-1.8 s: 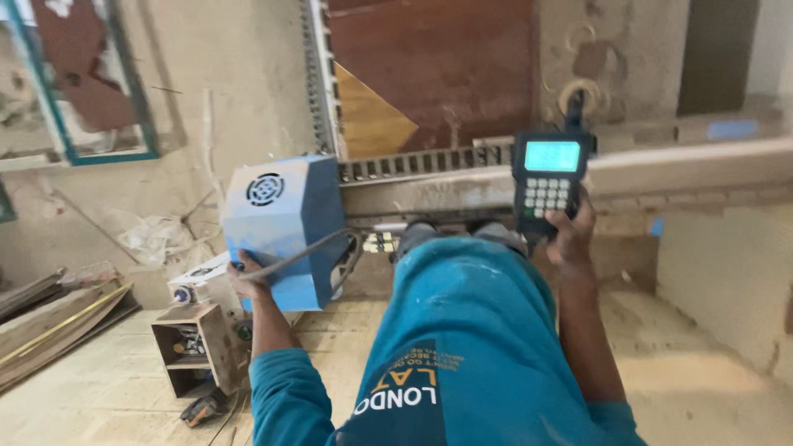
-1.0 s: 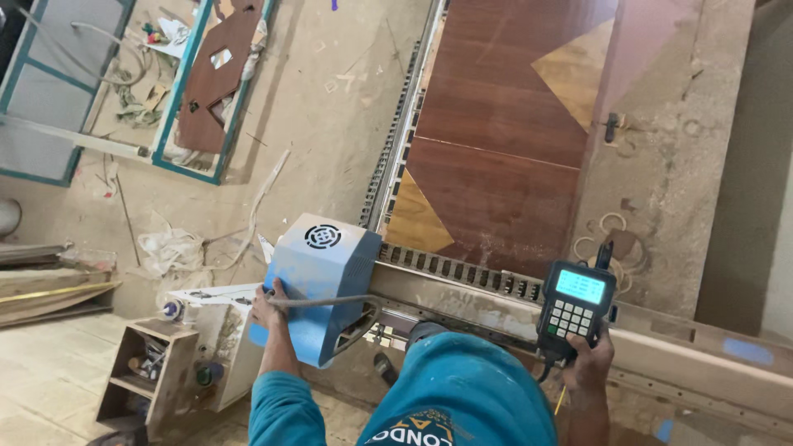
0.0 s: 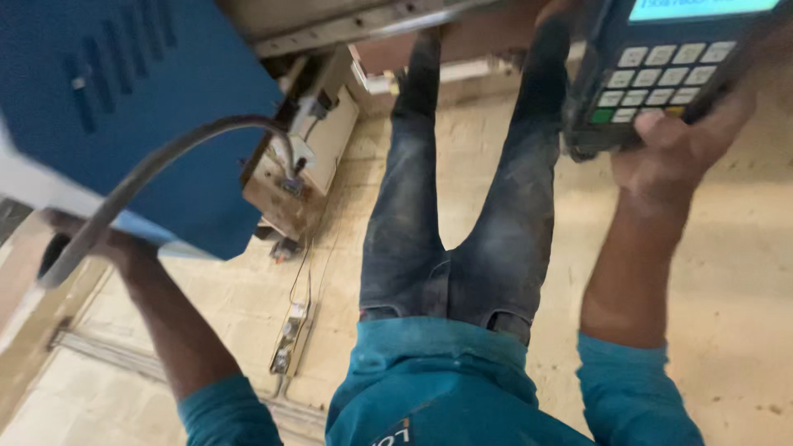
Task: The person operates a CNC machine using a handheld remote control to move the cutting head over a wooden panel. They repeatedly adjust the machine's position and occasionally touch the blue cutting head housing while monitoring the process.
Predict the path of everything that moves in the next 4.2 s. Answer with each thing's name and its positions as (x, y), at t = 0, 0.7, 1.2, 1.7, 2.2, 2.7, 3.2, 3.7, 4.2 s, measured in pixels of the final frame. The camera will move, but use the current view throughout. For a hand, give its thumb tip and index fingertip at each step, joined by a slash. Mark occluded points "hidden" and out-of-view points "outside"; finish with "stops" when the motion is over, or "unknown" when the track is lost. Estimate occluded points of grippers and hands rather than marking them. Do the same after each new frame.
black handheld CNC remote control: (669, 52) (645, 70) (631, 77) (608, 89) (603, 93) (596, 95) (583, 90) (561, 85) (572, 86)
left hand: (54, 213)/(59, 180) (54, 216)/(75, 202) (56, 214)/(85, 206) (52, 220)/(70, 208) (67, 214)/(79, 210) (46, 240)/(56, 212) (53, 228)/(65, 213) (74, 219)/(82, 214) (48, 244)/(77, 213)
right hand: (647, 113)/(699, 41) (621, 121)/(651, 71) (610, 127)/(636, 80) (601, 118)/(623, 59) (597, 122)/(620, 66) (588, 123)/(607, 77) (576, 127)/(593, 83) (561, 127)/(579, 83) (566, 125)/(585, 82)

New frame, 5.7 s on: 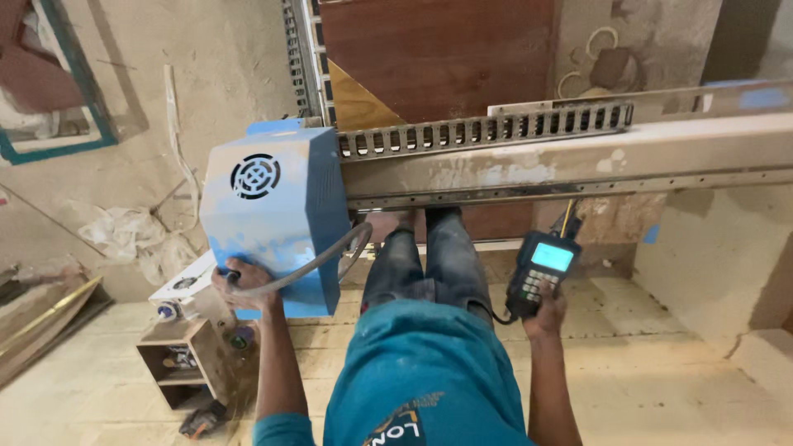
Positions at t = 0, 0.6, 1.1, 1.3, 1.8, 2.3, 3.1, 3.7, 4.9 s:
black handheld CNC remote control: (543, 273) (543, 228) (509, 233) (499, 251) (466, 276) (434, 300) (408, 301) (356, 296) (364, 229)
left hand: (225, 260)/(218, 268) (235, 264)/(226, 268) (243, 257)/(231, 264) (245, 259)/(232, 265) (257, 254)/(235, 259) (267, 247)/(248, 254) (252, 235)/(228, 224) (152, 218)/(151, 201) (11, 142)/(24, 143)
right hand: (544, 280)/(544, 269) (543, 229)/(546, 223) (508, 234)/(511, 227) (499, 252)/(503, 244) (462, 277)/(466, 270) (430, 299)/(436, 289) (405, 305)/(407, 298) (350, 297)/(357, 289) (355, 253)/(362, 225)

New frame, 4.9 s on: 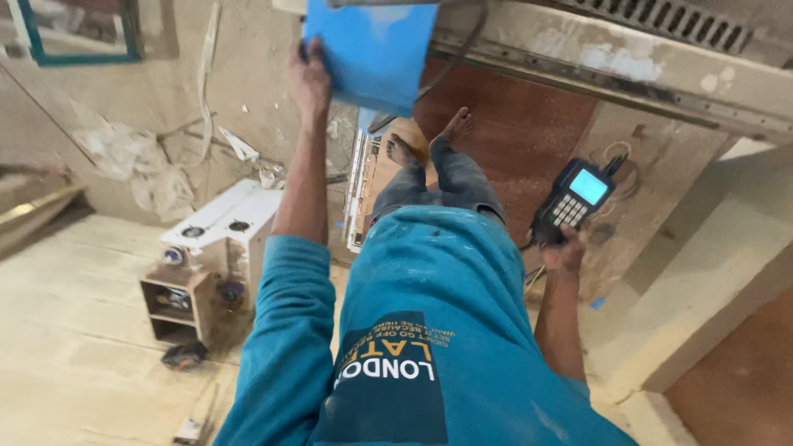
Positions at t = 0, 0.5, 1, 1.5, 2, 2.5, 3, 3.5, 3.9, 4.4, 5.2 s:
black handheld CNC remote control: (575, 201) (616, 188) (628, 195) (632, 190) (670, 160) (678, 187) (645, 230) (649, 214) (649, 209) (658, 222) (683, 242)
left hand: (314, 18)/(302, 20) (328, 13)/(326, 26) outside outside outside outside outside outside outside (612, 7)/(591, 15) (734, 19)/(711, 24)
right hand: (561, 220)/(567, 196) (605, 207)/(604, 184) (618, 214)/(619, 191) (615, 205)/(621, 184) (676, 167)/(666, 154) (669, 194)/(664, 179) (633, 239)/(629, 226) (630, 227)/(636, 211) (633, 223)/(639, 208) (640, 231)/(647, 218) (664, 244)/(669, 234)

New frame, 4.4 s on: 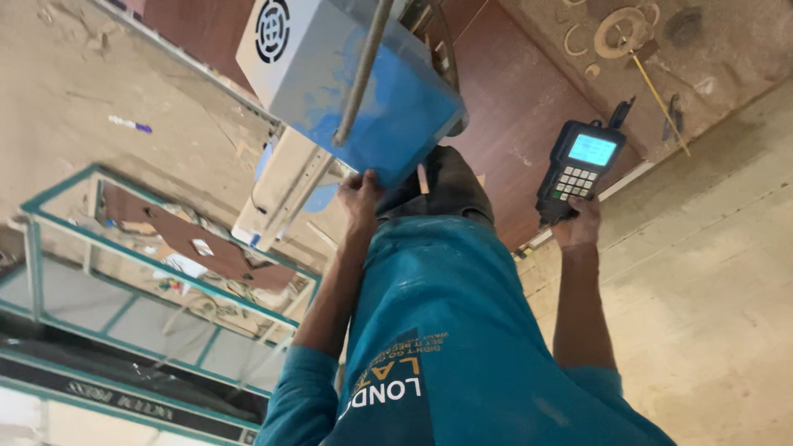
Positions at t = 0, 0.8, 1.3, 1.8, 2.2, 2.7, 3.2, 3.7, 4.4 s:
black handheld CNC remote control: (581, 168) (627, 149) (640, 106) (611, 143) (592, 190) (481, 227) (394, 256) (346, 202) (286, 179)
left hand: (371, 164)/(373, 170) (414, 96)/(411, 108) (421, 77)/(420, 77) (405, 129)/(405, 128) (389, 192)/(393, 189) (425, 277)/(433, 283) (392, 247)/(408, 245) (326, 201)/(341, 192) (267, 170)/(284, 168)
right hand: (569, 199)/(572, 171) (604, 181)/(608, 156) (631, 140)/(629, 114) (609, 161)/(608, 139) (588, 203)/(588, 185) (552, 243)/(554, 244) (530, 112)/(525, 119) outside outside

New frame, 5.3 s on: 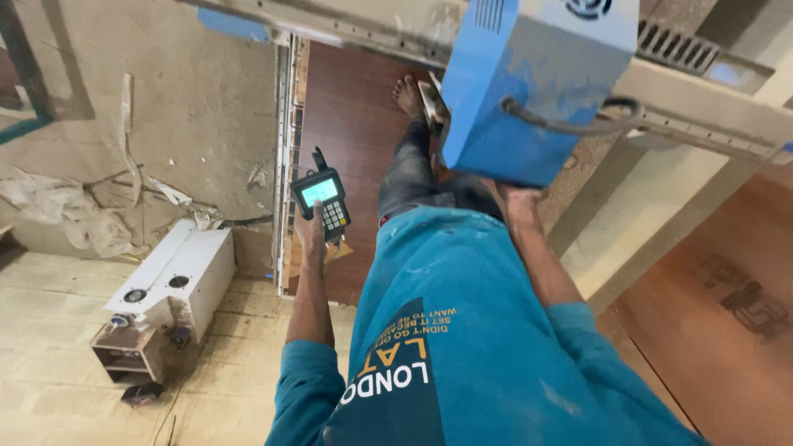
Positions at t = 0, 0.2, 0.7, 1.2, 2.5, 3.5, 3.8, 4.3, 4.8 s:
black handheld CNC remote control: (323, 203) (322, 204) (328, 212) (380, 250) (371, 251) (324, 232) (324, 232) (341, 268) (371, 316)
left hand: (318, 191)/(315, 188) (318, 191)/(317, 189) (325, 200)/(328, 205) (376, 244)/(377, 248) (371, 247)/(368, 253) (319, 222)/(328, 228) (318, 223)/(329, 230) (333, 264)/(347, 263) (365, 318)/(370, 309)
right hand: (556, 161)/(537, 132) (548, 152)/(529, 122) (546, 144)/(523, 115) (570, 111)/(538, 90) (662, 63)/(624, 42) (535, 162)/(521, 160) (537, 167)/(522, 166) (580, 124)/(588, 119) (537, 147)/(542, 114)

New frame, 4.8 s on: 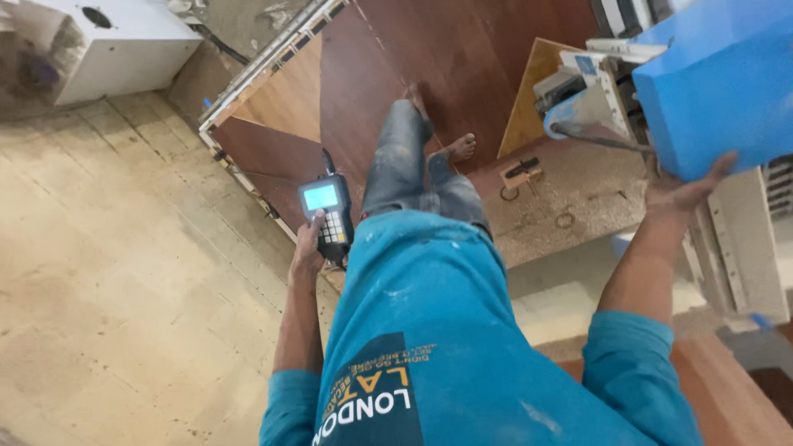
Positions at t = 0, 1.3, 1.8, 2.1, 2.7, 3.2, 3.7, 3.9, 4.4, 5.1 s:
black handheld CNC remote control: (327, 212) (296, 169) (275, 199) (247, 204) (205, 218) (201, 262) (195, 263) (188, 266) (162, 256) (129, 248)
left hand: (321, 206)/(331, 205) (291, 164)/(299, 172) (270, 192)/(280, 198) (242, 196)/(252, 201) (198, 210)/(215, 212) (192, 256)/(213, 258) (186, 258)/(204, 259) (178, 261)/(197, 262) (150, 250)/(171, 250) (116, 246)/(140, 245)
right hand: (754, 140)/(735, 131) (565, 159)/(564, 138) (494, 154)/(497, 130) (447, 158)/(465, 138) (368, 158)/(383, 133) (302, 159)/(323, 139) (246, 163)/(268, 147) (217, 161)/(246, 144) (165, 166)/(206, 144) (131, 171)/(175, 158)

